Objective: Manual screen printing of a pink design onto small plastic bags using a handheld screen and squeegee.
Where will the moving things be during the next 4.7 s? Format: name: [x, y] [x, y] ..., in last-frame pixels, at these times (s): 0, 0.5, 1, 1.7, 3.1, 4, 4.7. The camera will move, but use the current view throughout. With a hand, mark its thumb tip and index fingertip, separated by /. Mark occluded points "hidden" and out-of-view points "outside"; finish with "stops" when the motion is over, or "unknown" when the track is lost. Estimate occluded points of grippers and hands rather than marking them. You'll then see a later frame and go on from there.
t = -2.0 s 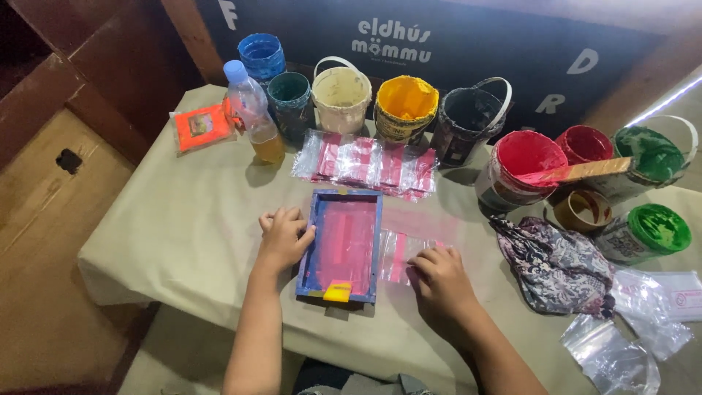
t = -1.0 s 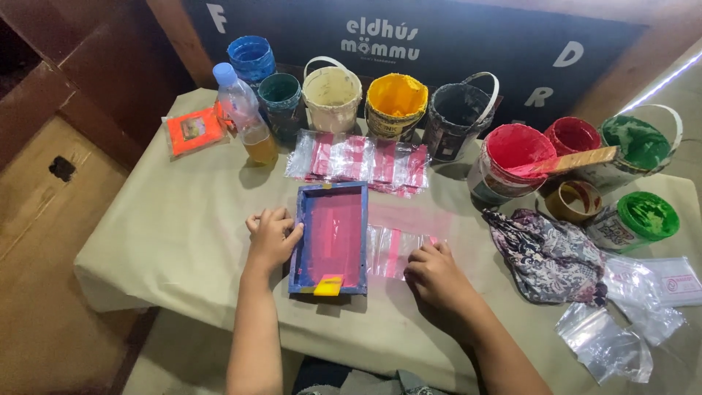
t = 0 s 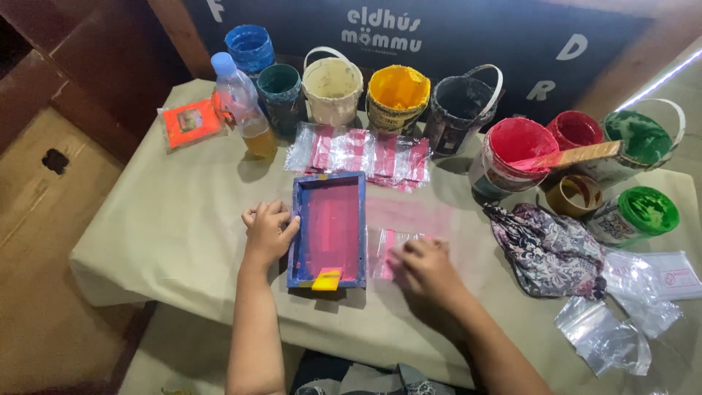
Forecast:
blue wooden printing screen: [328, 232] [331, 236] [341, 247] [343, 248] [347, 248] [343, 244] [342, 244]
floral patterned cloth rag: [545, 251] [545, 251] [558, 255] [501, 230] [493, 228] [496, 228] [517, 225]
left hand: [300, 217]/[293, 230] [304, 220]/[294, 233] [316, 225]/[304, 238] stops
right hand: [394, 278]/[388, 265] [415, 264]/[409, 260] [489, 226]/[487, 215] [430, 224]/[414, 221] [409, 234]/[403, 229] [424, 231]/[415, 230] [443, 225]/[435, 218]

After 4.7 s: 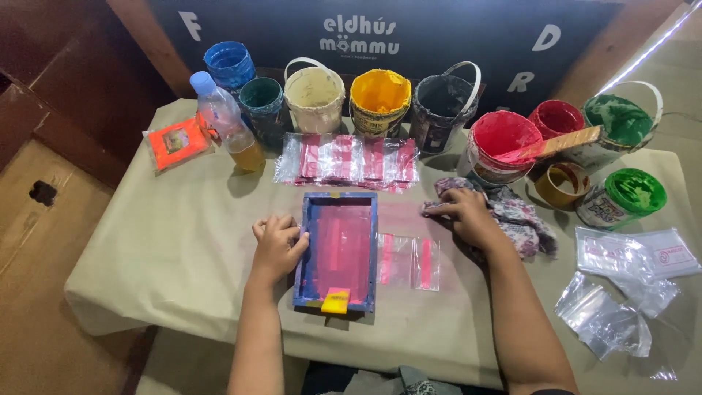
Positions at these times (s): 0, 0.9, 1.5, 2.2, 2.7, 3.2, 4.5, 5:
blue wooden printing screen: [337, 251] [340, 253] [344, 259] [340, 255] [335, 252] [331, 246] [321, 243] [311, 236]
floral patterned cloth rag: [507, 217] [486, 223] [486, 225] [478, 224] [473, 222] [478, 222] [555, 237] [536, 235]
left hand: [309, 233]/[298, 246] [313, 234]/[301, 246] [315, 237]/[303, 247] [312, 236]/[300, 247] [307, 234]/[294, 247] [301, 232]/[291, 245] [292, 231]/[281, 243] [278, 226]/[271, 242]
right hand: [436, 223]/[427, 217] [408, 230]/[394, 229] [404, 232]/[394, 230] [397, 233]/[391, 227] [394, 235]/[387, 230] [397, 237]/[392, 231] [475, 217]/[480, 220] [383, 261]/[362, 247]

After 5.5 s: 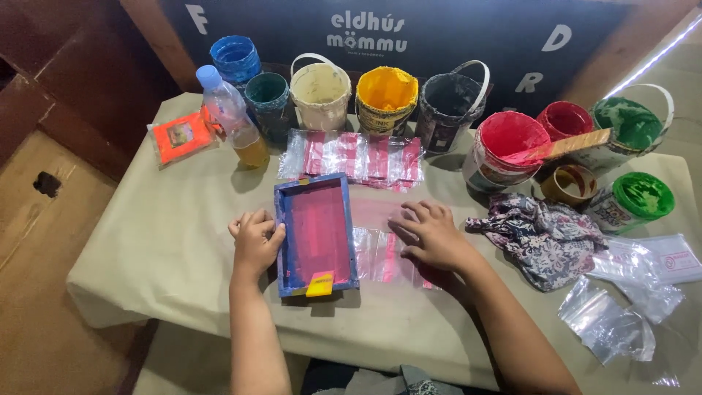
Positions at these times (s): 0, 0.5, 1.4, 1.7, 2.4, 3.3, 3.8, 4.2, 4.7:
blue wooden printing screen: [316, 235] [316, 235] [325, 242] [338, 249] [349, 255] stops
left hand: [284, 224]/[275, 241] [285, 225]/[277, 241] [295, 229]/[285, 242] [310, 231]/[298, 243] [325, 234]/[309, 247] stops
right hand: [404, 251]/[394, 222] [422, 235]/[416, 208] [444, 241]/[452, 236] [444, 233]/[444, 229] [405, 235]/[389, 224] [403, 235]/[393, 228] stops

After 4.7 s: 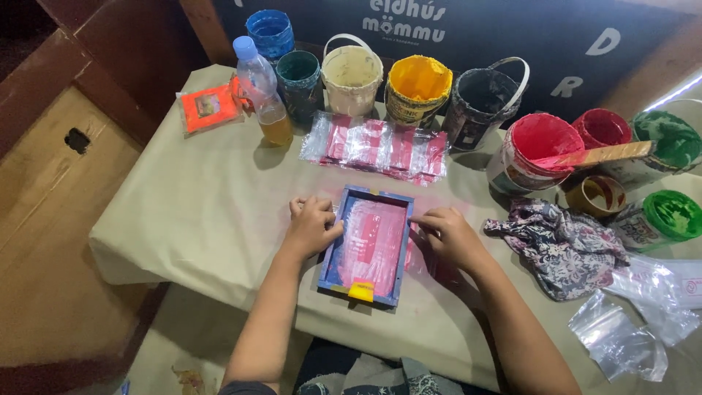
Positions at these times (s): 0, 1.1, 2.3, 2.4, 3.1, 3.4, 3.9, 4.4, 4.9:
small yellow squeegee: [361, 291] [361, 291] [361, 291] [361, 291] [345, 284] [365, 234] [360, 249] [376, 233] [374, 222]
left hand: [346, 223]/[328, 231] [316, 205]/[314, 202] [355, 175]/[358, 177] [359, 181]/[361, 181] [335, 230]/[350, 193] [339, 233]/[348, 190] [338, 245]/[349, 190] [337, 251]/[345, 194] [345, 296]/[331, 235]
right hand: [426, 231]/[413, 222] [412, 229]/[407, 226] [404, 252]/[393, 241] [394, 265]/[383, 254] [354, 292]/[365, 292] [378, 240]/[376, 235] [381, 255]/[372, 248] [395, 243]/[384, 232] [389, 223]/[381, 217]

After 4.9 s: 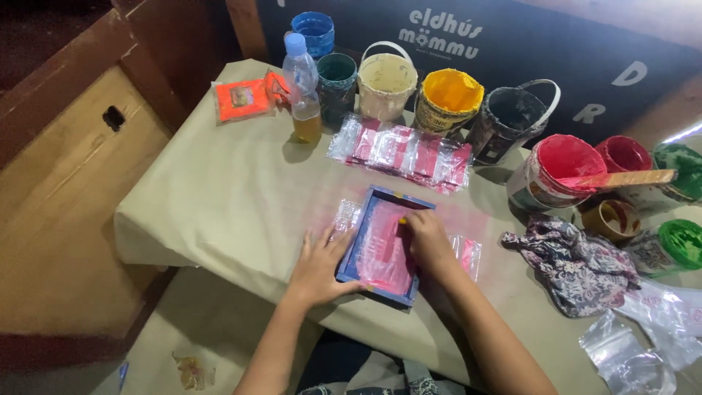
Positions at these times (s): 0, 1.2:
small yellow squeegee: [403, 222] [382, 260]
right hand: [411, 226]/[404, 220] [391, 272]/[382, 257]

